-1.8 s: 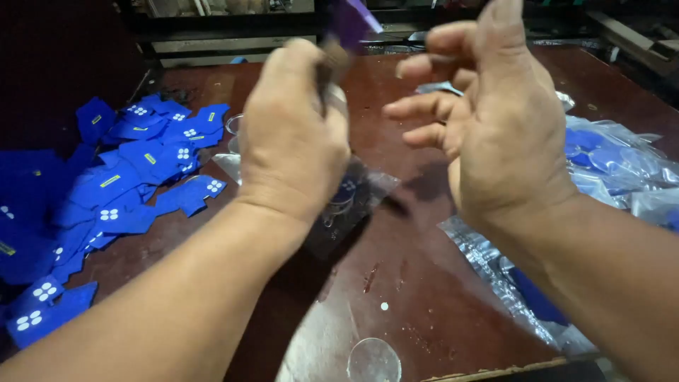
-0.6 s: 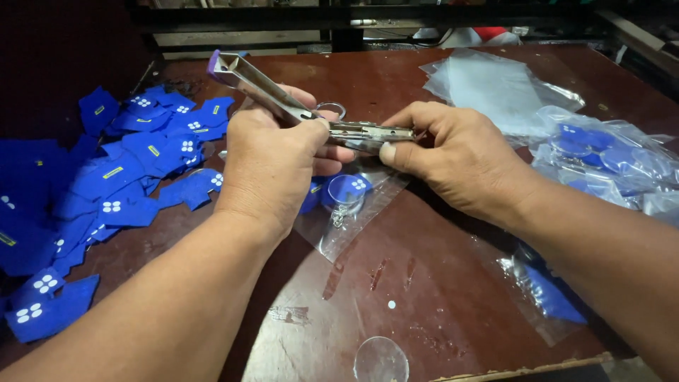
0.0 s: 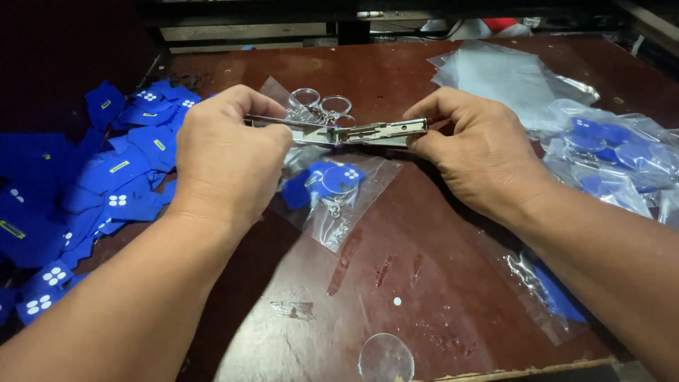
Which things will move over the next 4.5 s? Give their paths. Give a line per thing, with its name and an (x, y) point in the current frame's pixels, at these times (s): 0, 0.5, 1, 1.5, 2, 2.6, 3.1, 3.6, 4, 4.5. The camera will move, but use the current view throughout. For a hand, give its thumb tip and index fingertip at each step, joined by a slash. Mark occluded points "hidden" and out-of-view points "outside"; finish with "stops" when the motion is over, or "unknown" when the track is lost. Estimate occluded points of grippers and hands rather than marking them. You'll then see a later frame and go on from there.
purple and metal stapler: (333, 135) (343, 139) (363, 145) (365, 147) (363, 148) (367, 148) (366, 147) (367, 150) (367, 151) (375, 150)
left hand: (271, 138)/(284, 124) (305, 147)/(319, 125) (323, 149)/(363, 140) (316, 147)/(368, 155) (313, 153)/(356, 162) (315, 153)/(352, 160) (316, 154)/(357, 158) (319, 148)/(384, 133) (314, 150)/(391, 128) (313, 160)/(402, 130)
right hand: (401, 141)/(401, 131) (413, 134)/(402, 133) (422, 120)/(404, 117) (435, 123)/(438, 111) (434, 123)/(411, 114) (433, 129)/(413, 116) (421, 133)/(407, 118) (421, 151)/(390, 125) (416, 138)/(395, 120) (422, 117)/(403, 117)

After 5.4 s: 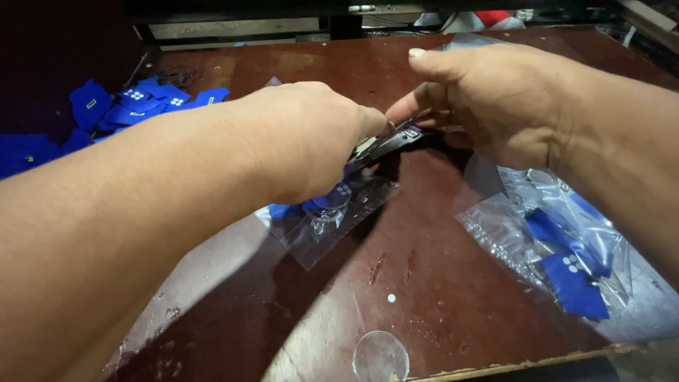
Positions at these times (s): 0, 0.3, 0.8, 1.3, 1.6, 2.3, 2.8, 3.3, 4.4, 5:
purple and metal stapler: (367, 152) (364, 152) (366, 150) (379, 144) (377, 145) (369, 150) (371, 152) (363, 153) stops
left hand: (314, 159)/(367, 147) (321, 159)/(370, 145) (307, 155)/(366, 164) (316, 164)/(355, 165) (307, 167)/(351, 166) (306, 153)/(368, 154) (294, 161)/(375, 156) (291, 164)/(362, 157) (295, 163)/(355, 158) (286, 162)/(373, 145)
right hand: (412, 54)/(389, 117) (413, 69)/(396, 111) (415, 122)/(406, 118) (419, 132)/(403, 131) (415, 136)/(399, 133) (398, 119)/(379, 136) (388, 88)/(383, 127) (395, 141)/(383, 145) (391, 136)/(386, 140) (383, 135)/(376, 144)

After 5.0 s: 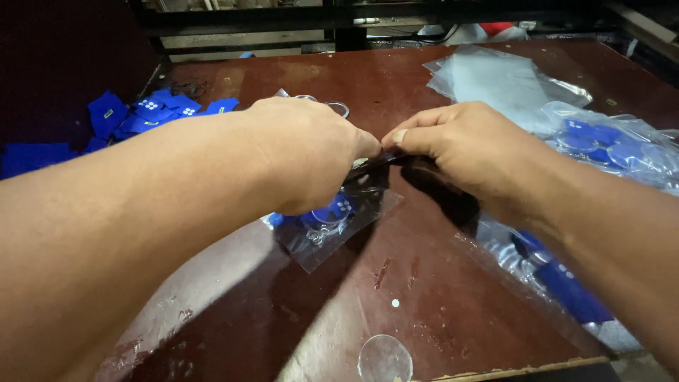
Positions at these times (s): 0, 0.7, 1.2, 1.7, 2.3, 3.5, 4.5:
left hand: (294, 175)/(378, 158) (298, 156)/(386, 160) (305, 165)/(386, 152) (304, 166)/(381, 159) (312, 173)/(383, 155) (317, 177)/(377, 156) (300, 177)/(377, 152)
right hand: (387, 149)/(381, 157) (412, 118)/(391, 145) (405, 135)/(391, 145) (420, 127)/(408, 139) (416, 141)/(410, 129) (424, 151)/(417, 114) (408, 163)/(390, 140)

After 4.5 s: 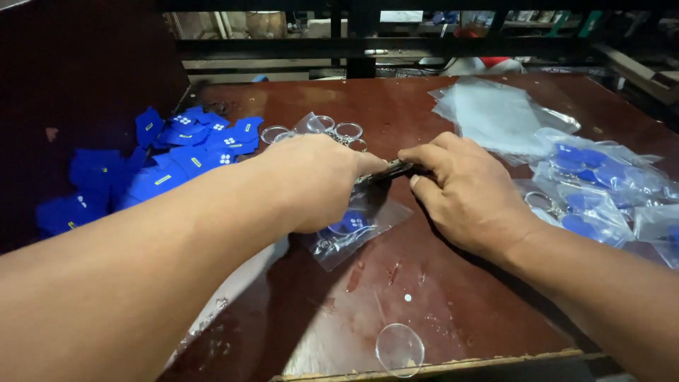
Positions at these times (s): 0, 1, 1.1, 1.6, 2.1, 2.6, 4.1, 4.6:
purple and metal stapler: (382, 173) (382, 173) (392, 169) (438, 178) (448, 179) (448, 179) (386, 180) (376, 178)
strip of staples: hidden hidden hidden hidden (647, 218) (642, 218) (471, 132) (424, 157)
left hand: (324, 186)/(391, 168) (323, 186)/(387, 169) (339, 182)/(398, 172) (392, 186)/(441, 174) (395, 188)/(449, 173) (400, 187)/(450, 175) (338, 189)/(398, 183) (331, 187)/(387, 182)
right hand: (418, 178)/(401, 157) (449, 173)/(433, 159) (491, 160)/(478, 153) (634, 182)/(619, 165) outside/(662, 181) (660, 217)/(658, 221) (477, 116)/(473, 122) (436, 154)/(423, 138)

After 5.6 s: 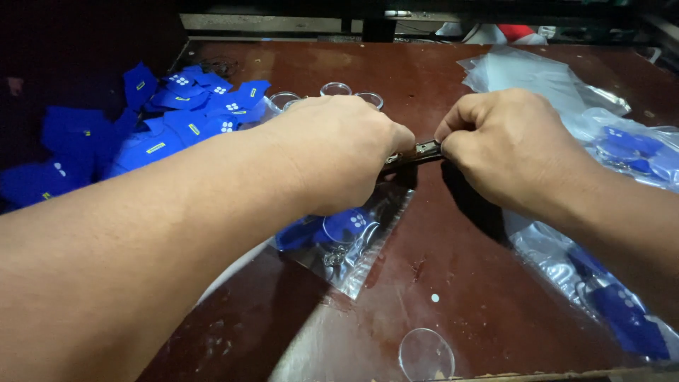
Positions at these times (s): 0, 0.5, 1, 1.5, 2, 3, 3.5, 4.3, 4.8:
purple and metal stapler: (407, 157) (395, 161) (400, 168) (417, 169) (416, 171) (406, 171) stops
strip of staples: hidden hidden hidden hidden (456, 135) (422, 161) stops
left hand: (350, 168)/(393, 177) (344, 165)/(400, 150) (380, 196)/(394, 146) (393, 177)/(394, 174) (392, 176)/(389, 176) (385, 175)/(388, 174) (390, 177)/(386, 172) (392, 179)/(388, 174) (380, 177)/(383, 176)
right hand: (464, 146)/(440, 153) (431, 134)/(422, 141) (414, 114)/(418, 140) (450, 102)/(425, 123) (466, 137)/(462, 139) (429, 160)/(425, 160) (427, 162)/(422, 161) (429, 160)/(419, 156) (427, 157)/(419, 152)

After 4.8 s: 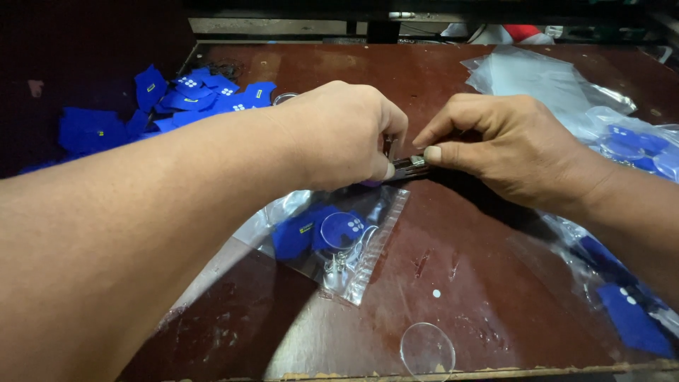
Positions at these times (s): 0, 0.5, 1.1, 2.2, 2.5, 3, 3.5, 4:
right hand: (427, 155)/(419, 150) (435, 157)/(423, 154) (431, 156)/(420, 148) (441, 156)/(429, 153) (442, 164)/(432, 153) (425, 161)/(413, 153) (430, 161)/(416, 153) (436, 158)/(421, 153)

